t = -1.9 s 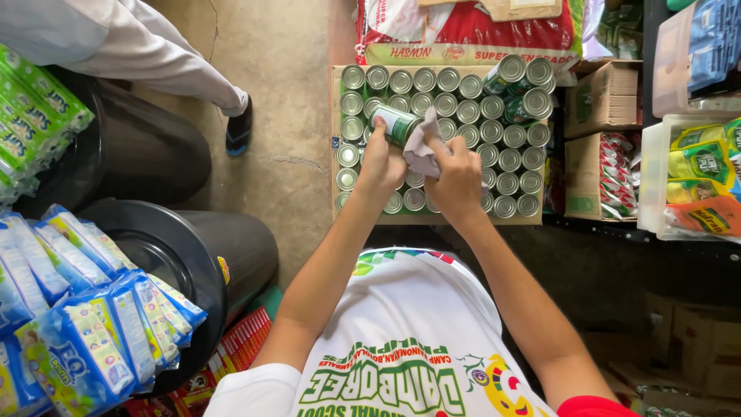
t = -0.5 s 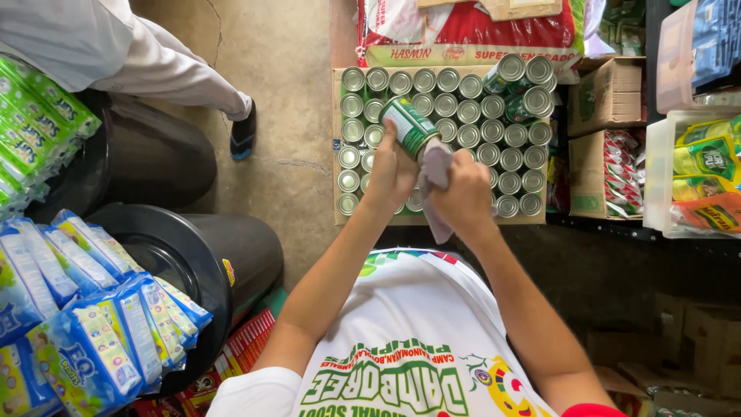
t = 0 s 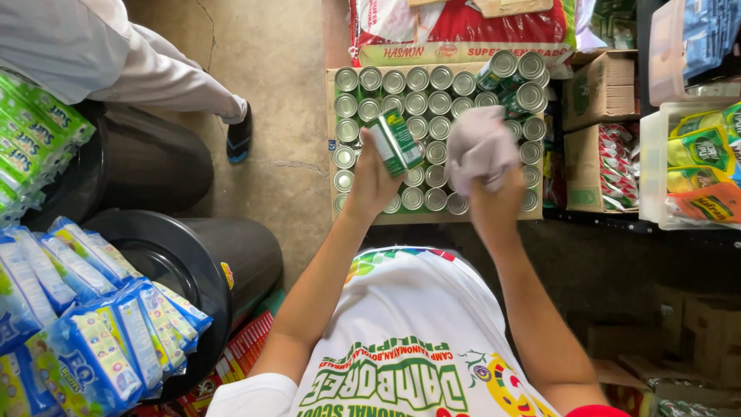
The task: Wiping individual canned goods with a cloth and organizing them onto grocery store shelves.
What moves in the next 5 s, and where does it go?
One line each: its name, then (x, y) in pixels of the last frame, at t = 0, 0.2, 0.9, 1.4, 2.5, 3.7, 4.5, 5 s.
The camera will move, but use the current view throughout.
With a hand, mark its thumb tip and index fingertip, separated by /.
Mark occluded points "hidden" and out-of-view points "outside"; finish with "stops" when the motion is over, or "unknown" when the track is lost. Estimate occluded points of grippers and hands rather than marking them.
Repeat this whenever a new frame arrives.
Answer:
green KIM can: (396, 142) (405, 137) (439, 191) (432, 181) (392, 218) outside outside hidden
pale lilac cloth: (480, 148) (417, 167) (426, 159) (445, 160) (451, 198) hidden hidden hidden
left hand: (360, 129)/(402, 126) (398, 140)/(420, 137) (441, 217)/(445, 164) (438, 209)/(437, 160) (370, 221)/(377, 199) outside outside unknown
right hand: (467, 164)/(475, 146) (412, 174)/(420, 140) (452, 165)/(432, 158) (434, 161)/(438, 166) (407, 220)/(387, 204) outside outside unknown

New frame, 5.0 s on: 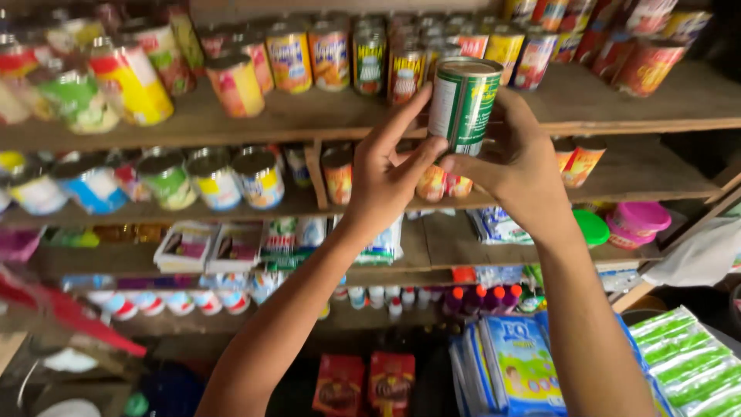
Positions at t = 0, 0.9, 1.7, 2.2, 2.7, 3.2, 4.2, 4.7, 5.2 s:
green KIM can: (463, 107) outside outside outside outside outside outside outside outside
left hand: (442, 145)/(427, 87) outside outside outside outside outside outside outside outside
right hand: (447, 162)/(470, 89) outside outside outside outside outside outside outside outside

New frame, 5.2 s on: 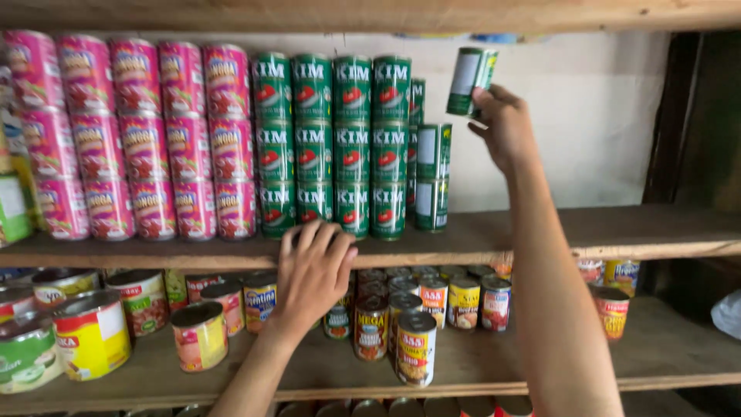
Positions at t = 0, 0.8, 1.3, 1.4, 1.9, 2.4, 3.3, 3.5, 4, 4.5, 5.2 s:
green KIM can: (471, 82) (437, 85) (438, 88) (440, 88) (442, 85) (444, 88) hidden hidden hidden hidden hidden
left hand: (353, 250)/(348, 241) (353, 245)/(346, 238) (353, 245)/(348, 238) (353, 246)/(349, 238) (355, 246)/(349, 238) (357, 241)/(351, 236) (360, 235)/(350, 239) stops
right hand: (479, 91)/(472, 88) (448, 92)/(435, 91) (448, 95)/(442, 93) (449, 95)/(443, 91) (450, 95)/(441, 92) (428, 191)/(465, 166) (423, 187)/(448, 181) (430, 185)/(441, 181) (421, 190)/(437, 185) (424, 187)/(426, 178) (418, 190)/(430, 191)

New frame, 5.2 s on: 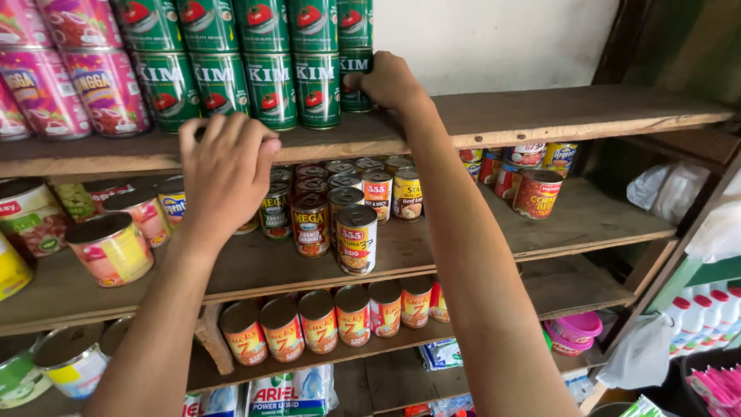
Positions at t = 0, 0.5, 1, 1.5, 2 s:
green KIM can: (354, 21) (352, 22) (350, 27) (354, 35) (354, 38)
left hand: (276, 141)/(264, 143) (300, 166)/(269, 142) (296, 166)/(265, 142) (303, 168)/(269, 144) (303, 167)/(268, 144)

